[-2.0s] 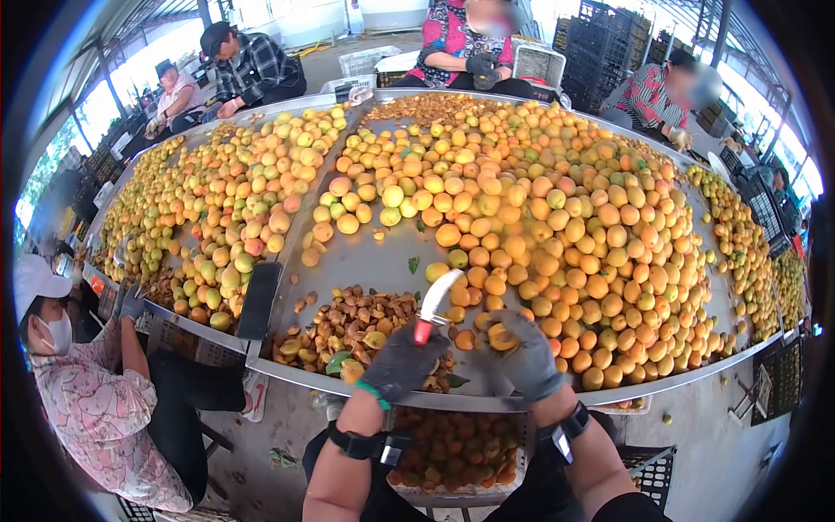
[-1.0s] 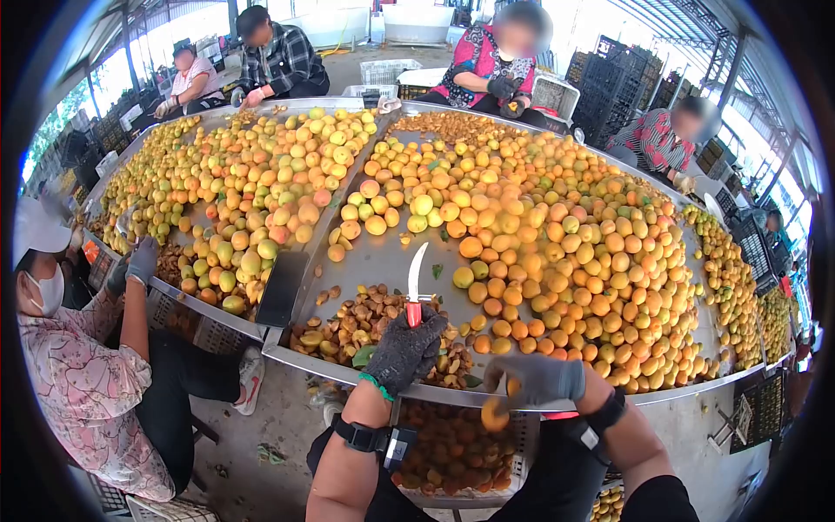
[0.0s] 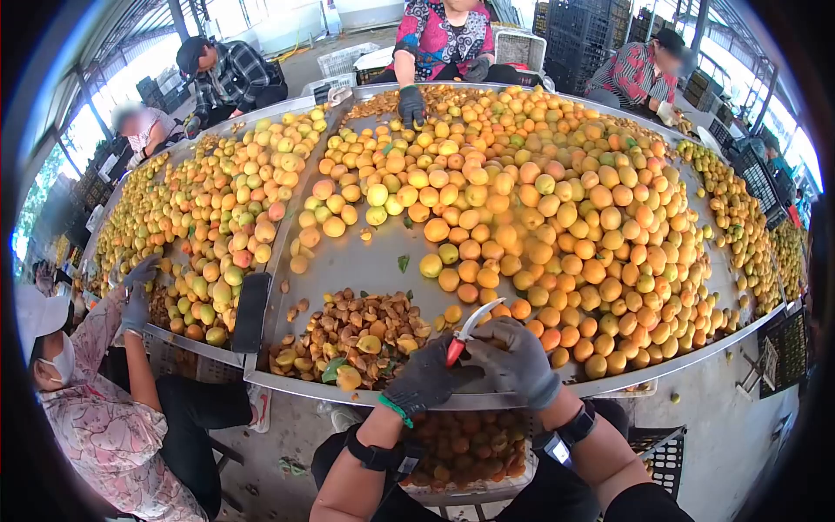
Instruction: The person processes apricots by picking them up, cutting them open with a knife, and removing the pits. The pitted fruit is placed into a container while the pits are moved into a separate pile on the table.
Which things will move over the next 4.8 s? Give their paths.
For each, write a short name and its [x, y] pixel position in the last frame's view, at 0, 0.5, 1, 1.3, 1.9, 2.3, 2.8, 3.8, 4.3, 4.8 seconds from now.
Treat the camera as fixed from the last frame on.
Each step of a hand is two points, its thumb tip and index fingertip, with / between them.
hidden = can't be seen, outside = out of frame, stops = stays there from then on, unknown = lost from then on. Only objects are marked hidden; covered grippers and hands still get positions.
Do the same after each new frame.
red-handled curved knife: [465, 333] [430, 313] [388, 311] [384, 321] [328, 317] [345, 321] [347, 322] [364, 318] [380, 312] [351, 324]
yellow-orange apricot: [473, 358] [478, 366] [452, 408] [443, 400] [449, 374] [448, 373] [439, 374] [441, 377] [446, 376] [437, 377]
left hand: [480, 369]/[468, 349] [448, 344]/[449, 342] [416, 348]/[421, 341] [418, 355]/[414, 345] [357, 312]/[374, 312] [374, 316]/[387, 317] [381, 318]/[384, 324] [407, 323]/[405, 332] [423, 323]/[423, 329] [387, 318]/[388, 321]
right hand: [474, 346]/[468, 329] [474, 350]/[457, 341] [438, 396]/[427, 398] [435, 383]/[422, 386] [452, 362]/[438, 357] [446, 379]/[438, 357] [434, 383]/[428, 355] [433, 384]/[427, 353] [441, 383]/[433, 355] [434, 384]/[423, 361]

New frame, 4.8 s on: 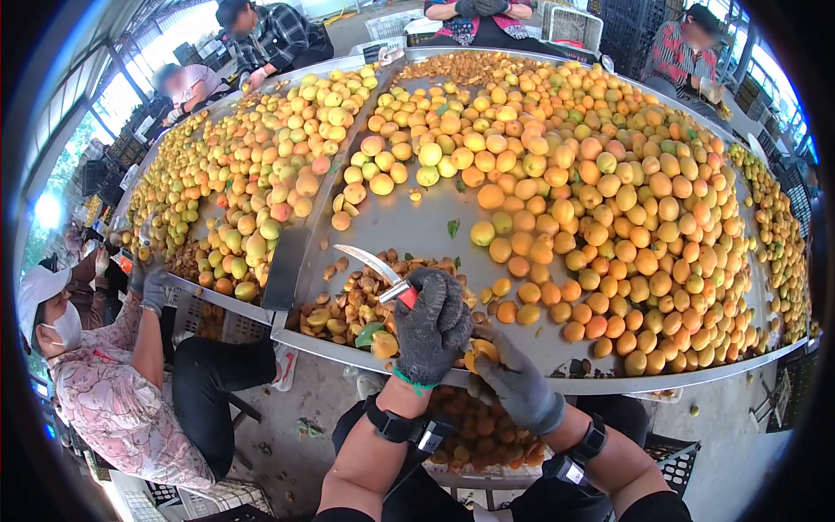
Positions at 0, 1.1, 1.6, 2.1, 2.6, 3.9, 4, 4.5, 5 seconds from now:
red-handled curved knife: [398, 287] [390, 281] [358, 282] [459, 291] [476, 315] [442, 308] [439, 306] [420, 290] [423, 274]
yellow-orange apricot: [481, 355] [483, 349] [498, 428] hidden hidden hidden hidden hidden hidden
left hand: [439, 284]/[440, 288] [425, 275]/[430, 283] [399, 271]/[405, 281] [488, 300]/[486, 311] [492, 350]/[500, 329] [461, 340]/[460, 335] [457, 340]/[458, 332] [446, 319]/[445, 320] [448, 304]/[448, 298]
right hand: [478, 362]/[469, 335] [468, 357]/[478, 323] [486, 434]/[476, 423] [476, 383]/[478, 372] [486, 407]/[471, 417] outside outside [613, 386]/[617, 367] [561, 266]/[559, 256]

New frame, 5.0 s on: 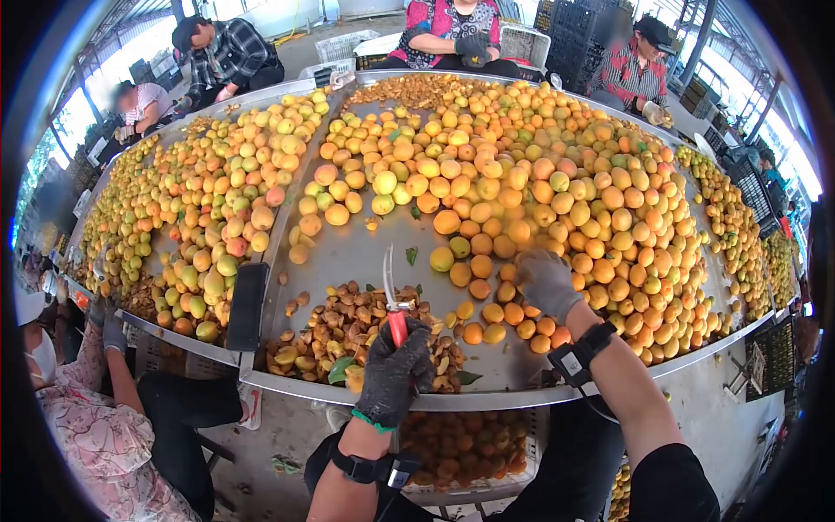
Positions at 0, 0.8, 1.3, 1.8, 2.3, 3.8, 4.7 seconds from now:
red-handled curved knife: [394, 307] [420, 314] [485, 362] [503, 364] [505, 363] [490, 343] [497, 359]
orange apricot with red blush: hidden [516, 268] [520, 360] [538, 356] [537, 361] [539, 328] [560, 334]
left hand: [422, 335]/[421, 328] [444, 343]/[441, 339] [496, 393]/[475, 368] [514, 385]/[497, 364] [499, 374]/[497, 355] [500, 369]/[478, 350] [509, 379]/[491, 360]
right hand: [522, 284]/[519, 275] [499, 286]/[507, 263] [500, 371]/[492, 355] [516, 382]/[514, 358] [520, 385]/[516, 348] [547, 324]/[530, 309] [563, 354]/[549, 315]

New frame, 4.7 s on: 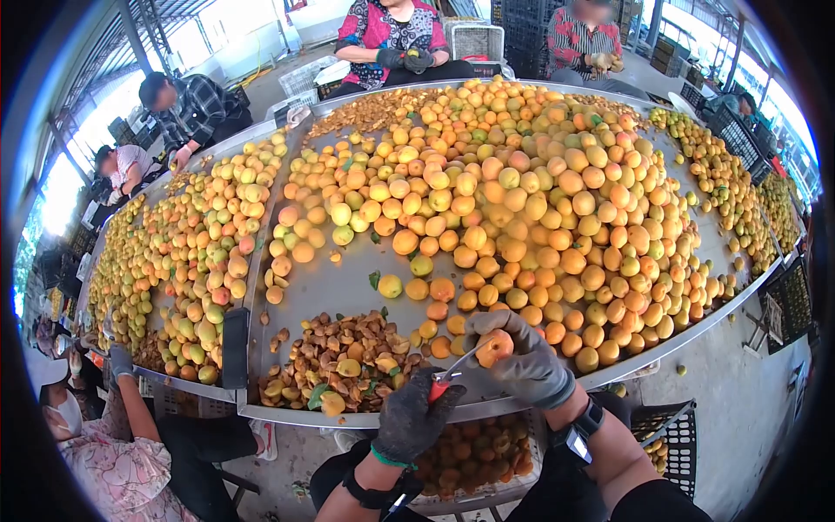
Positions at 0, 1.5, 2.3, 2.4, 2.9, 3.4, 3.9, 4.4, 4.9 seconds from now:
red-handled curved knife: [447, 375] [444, 357] [437, 357] [439, 356] [435, 359] [436, 362] [440, 359] [440, 359] [423, 363]
orange apricot with red blush: [494, 347] [476, 332] [454, 334] [454, 335] [449, 338] [451, 344] [455, 340] [467, 333] [471, 333]
left hand: [461, 393]/[442, 376] [438, 375]/[432, 359] [429, 372]/[422, 352] [431, 374]/[423, 354] [424, 376]/[418, 354] [423, 379]/[419, 355] [439, 370]/[432, 351] [437, 372]/[428, 361] [436, 380]/[429, 367]
right hand: [497, 368]/[483, 328] [466, 350]/[467, 321] [454, 346]/[449, 324] [456, 342]/[450, 322] [457, 341]/[443, 330] [457, 346]/[446, 328] [459, 352]/[449, 325] [471, 341]/[467, 313] [474, 340]/[460, 310]

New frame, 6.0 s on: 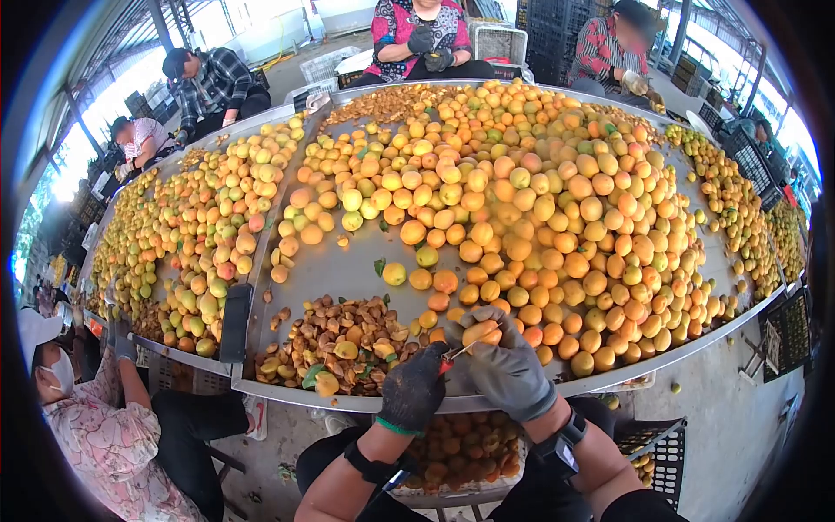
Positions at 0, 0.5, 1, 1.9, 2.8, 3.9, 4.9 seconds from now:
red-handled curved knife: [450, 359] [441, 349] [439, 351] hidden [423, 341] [365, 327] [327, 330]
orange apricot with red blush: [481, 335] [462, 332] [462, 331] [448, 341] [447, 334] [416, 418] [440, 350]
left hand: [438, 371]/[445, 349] [427, 362]/[429, 341] [431, 361]/[430, 340] [426, 363]/[429, 318] [433, 359]/[432, 312] [396, 342]/[396, 297] [358, 321]/[364, 306]
right hand: [477, 348]/[477, 317] [455, 347]/[450, 320] [457, 338]/[446, 319] [436, 352]/[433, 337] [456, 346]/[439, 319] [411, 389]/[390, 402] [448, 347]/[433, 324]

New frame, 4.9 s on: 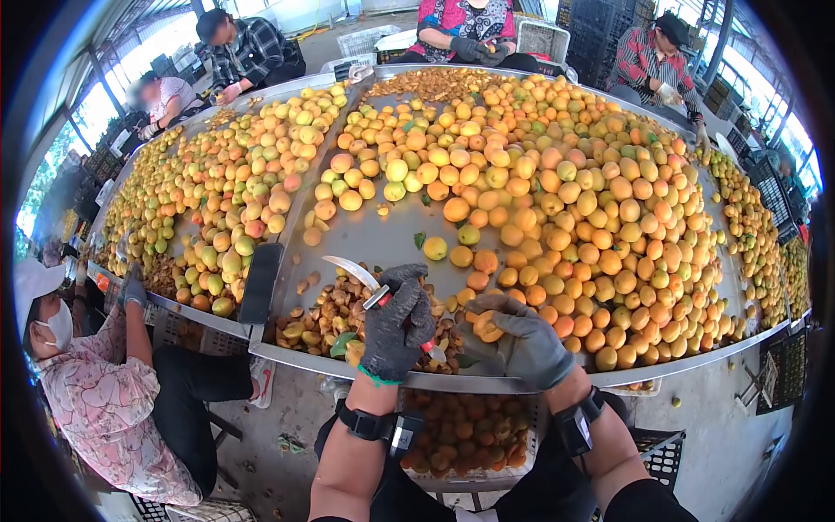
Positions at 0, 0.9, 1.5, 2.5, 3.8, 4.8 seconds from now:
red-handled curved knife: [378, 294] [391, 297] [375, 293] [415, 304] [341, 290] [375, 293]
orange apricot with red blush: [488, 326] [491, 327] [461, 354] [464, 357] [477, 316] hidden
left hand: [414, 287]/[420, 273] [426, 292]/[432, 279] [405, 281]/[417, 271] [456, 304]/[462, 301] [362, 266]/[367, 254] [392, 276]/[403, 270]
right hand: [497, 324]/[483, 299] [489, 329]/[481, 299] [463, 350]/[460, 328] [464, 373]/[452, 338] [471, 333]/[473, 290] [473, 428]/[456, 424]

